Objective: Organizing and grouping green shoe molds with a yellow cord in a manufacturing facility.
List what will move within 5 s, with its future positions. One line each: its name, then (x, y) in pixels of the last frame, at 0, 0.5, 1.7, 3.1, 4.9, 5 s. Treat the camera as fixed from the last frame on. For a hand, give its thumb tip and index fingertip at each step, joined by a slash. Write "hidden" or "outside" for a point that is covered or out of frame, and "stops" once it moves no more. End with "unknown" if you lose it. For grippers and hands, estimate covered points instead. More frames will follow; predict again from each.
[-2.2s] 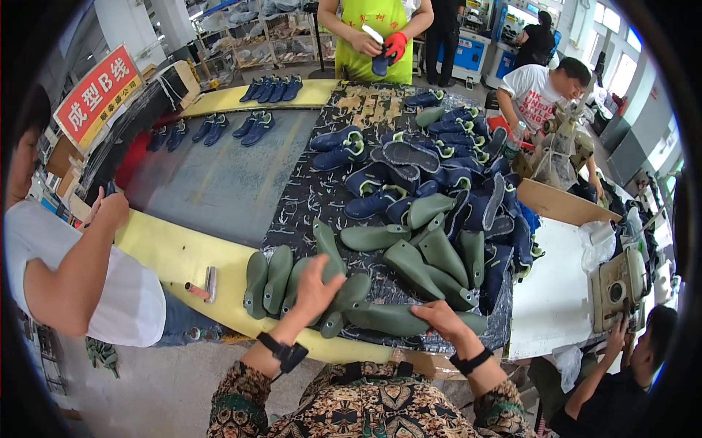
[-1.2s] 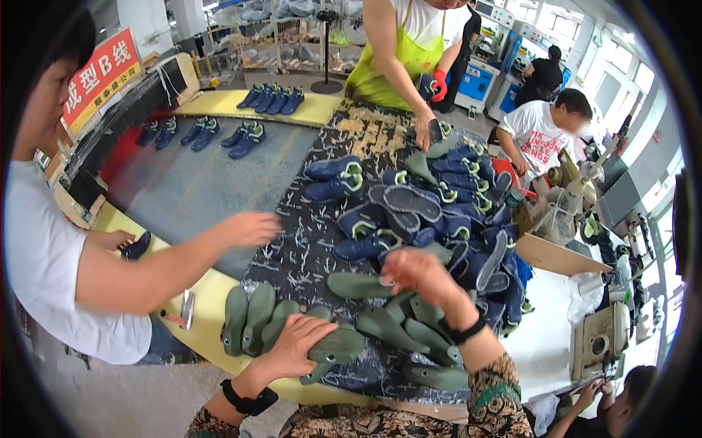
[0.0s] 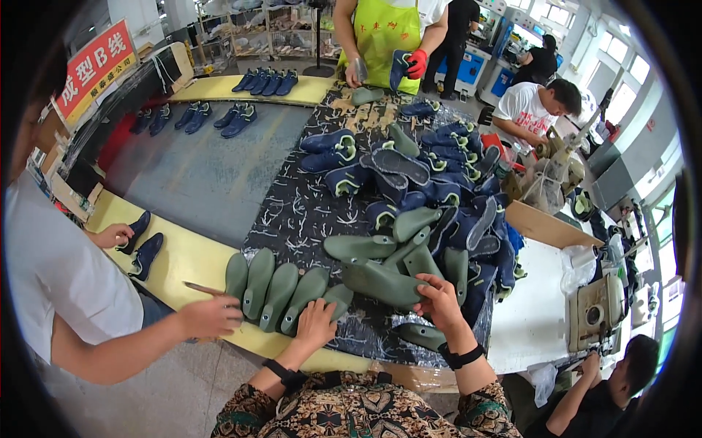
green shoe mold: (382, 283) (356, 81) (372, 127) stops
green shoe mold: (358, 246) (358, 246) (379, 335) (359, 299) stops
green shoe mold: (387, 287) (387, 287) (387, 287) (381, 321) (376, 316) (375, 317)
left hand: (332, 323)/(332, 305) (338, 325)/(338, 308) (335, 317)/(335, 305) (367, 341)/(368, 318) stops
right hand: (421, 286)/(416, 278) (404, 139)/(399, 139) (397, 335)/(411, 339) (370, 344)/(364, 329) (440, 315)/(449, 299) (438, 320)/(449, 303)

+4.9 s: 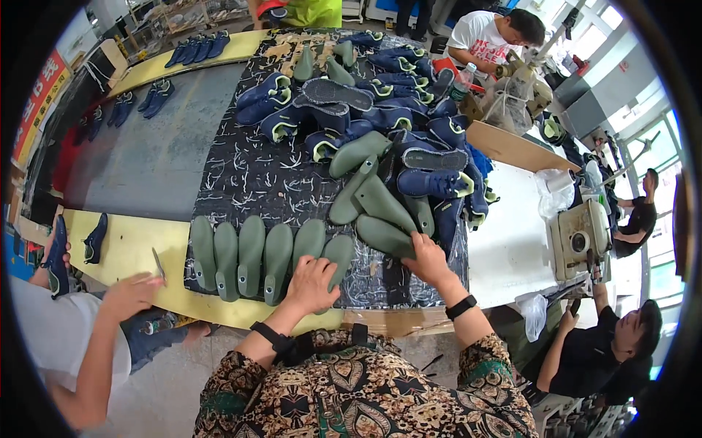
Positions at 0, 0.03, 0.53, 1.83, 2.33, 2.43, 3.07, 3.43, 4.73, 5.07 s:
green shoe mold: (386, 235) (386, 237) (367, 253) (367, 259) stops
green shoe mold: (384, 204) (384, 204) (384, 204) (363, 71) (352, 60) stops
green shoe mold: (419, 212) (419, 212) (419, 212) (419, 212) (418, 208) (413, 213) (391, 256) (397, 259) stops
green shoe mold: (352, 195) (352, 195) (352, 195) (352, 195) (352, 195) (352, 195) (352, 195) (349, 202) (304, 193) (304, 193)
green shoe mold: (360, 152) (360, 152) (360, 152) (360, 152) (360, 152) (360, 152) (360, 152) (360, 152) (387, 144) (366, 176)
right hand: (408, 251)/(415, 232) (407, 256)/(415, 236) (373, 289)/(385, 279) (391, 91)/(387, 91) (421, 224)/(435, 220) (415, 231)/(427, 226) (400, 243)/(408, 244) (361, 189)/(355, 181) (364, 158)/(361, 151) (449, 122)/(445, 127)

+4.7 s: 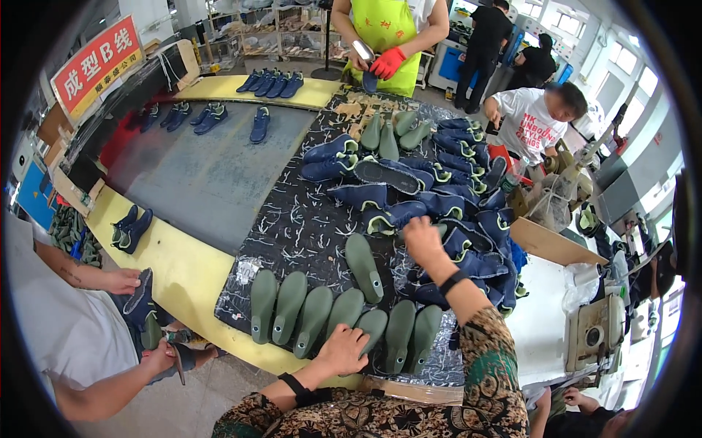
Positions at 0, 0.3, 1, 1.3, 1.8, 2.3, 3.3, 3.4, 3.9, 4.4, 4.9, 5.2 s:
green shoe mold: (437, 231) (411, 258) (395, 262) (382, 242) (418, 161) (417, 153) stops
navy shoe upper with gray sole: hidden hidden hidden hidden hidden (444, 196) (446, 191) (444, 191) (419, 201) (348, 234) stops
left hand: (366, 353)/(365, 335) (364, 358)/(364, 338) (365, 358)/(365, 338) (363, 356)/(363, 336) (363, 359)/(364, 339) (363, 354)/(362, 336) (353, 359)/(357, 339) (355, 360)/(360, 340) (354, 357)/(355, 334) (350, 356)/(356, 336) (351, 349)/(354, 331) unknown
right hand: (412, 239)/(410, 232) (496, 219)/(491, 223) (420, 253)/(415, 246) (412, 245)/(414, 240) (421, 163)/(420, 169) (427, 236)/(440, 221) (450, 209)/(463, 193) (445, 209)/(460, 197) (409, 231)/(421, 221) (349, 252)/(342, 238) (415, 309)/(432, 286) (392, 330)/(409, 317)

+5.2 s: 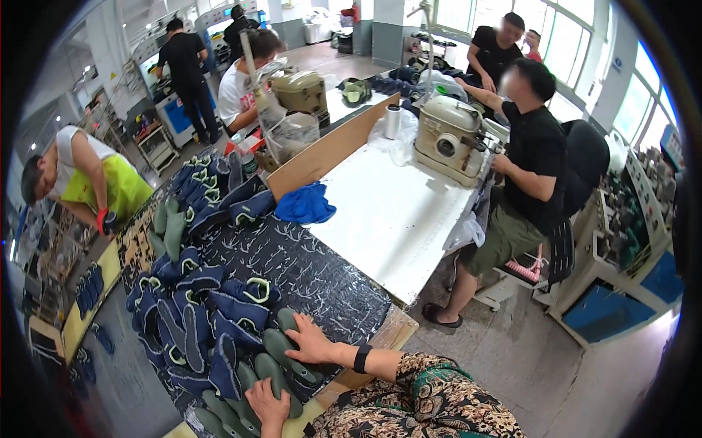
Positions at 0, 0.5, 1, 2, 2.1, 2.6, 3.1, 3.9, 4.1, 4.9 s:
right hand: (289, 351)/(289, 331) (291, 349)/(289, 336) (289, 350)/(286, 341) (301, 345)/(295, 335) (304, 343)/(298, 333) (302, 345)/(297, 335) (295, 346)/(292, 338) stops

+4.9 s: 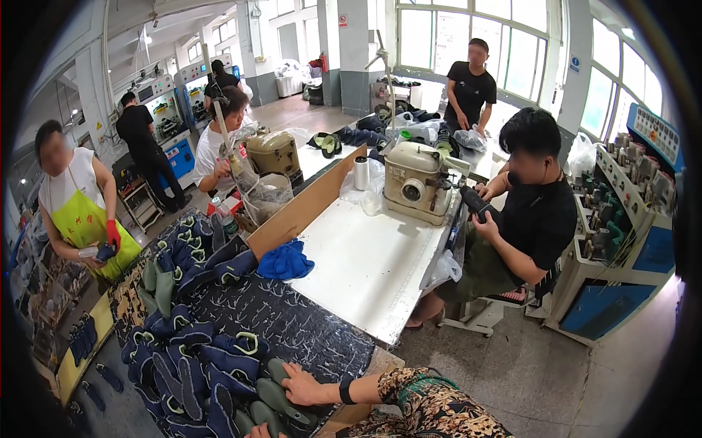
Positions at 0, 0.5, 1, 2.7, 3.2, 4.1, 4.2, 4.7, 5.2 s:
left hand: (282, 433)/(265, 425) (285, 432)/(268, 422) (287, 433)/(271, 424) (497, 434)/(493, 434) (519, 382)/(511, 388) (487, 399)/(488, 391) outside/(484, 422) outside outside
right hand: (289, 392)/(286, 385) (299, 393)/(303, 392) (299, 389)/(295, 382) (293, 379)/(281, 365) outside outside outside outside outside

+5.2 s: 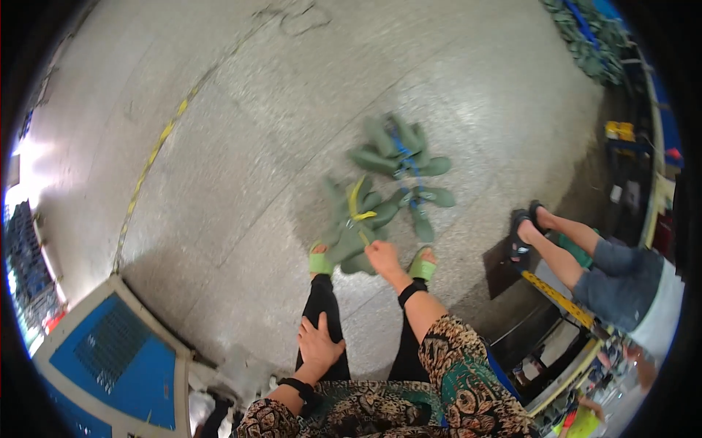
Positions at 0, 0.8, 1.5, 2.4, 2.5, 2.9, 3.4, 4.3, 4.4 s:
green shoe molds tied with yellow cord: (353, 224) (433, 405) outside outside outside outside outside outside outside
left hand: (342, 342)/(321, 314) (386, 406)/(401, 399) outside outside outside outside outside outside outside
right hand: (366, 247)/(369, 252) (397, 427)/(392, 421) outside outside outside outside outside outside outside

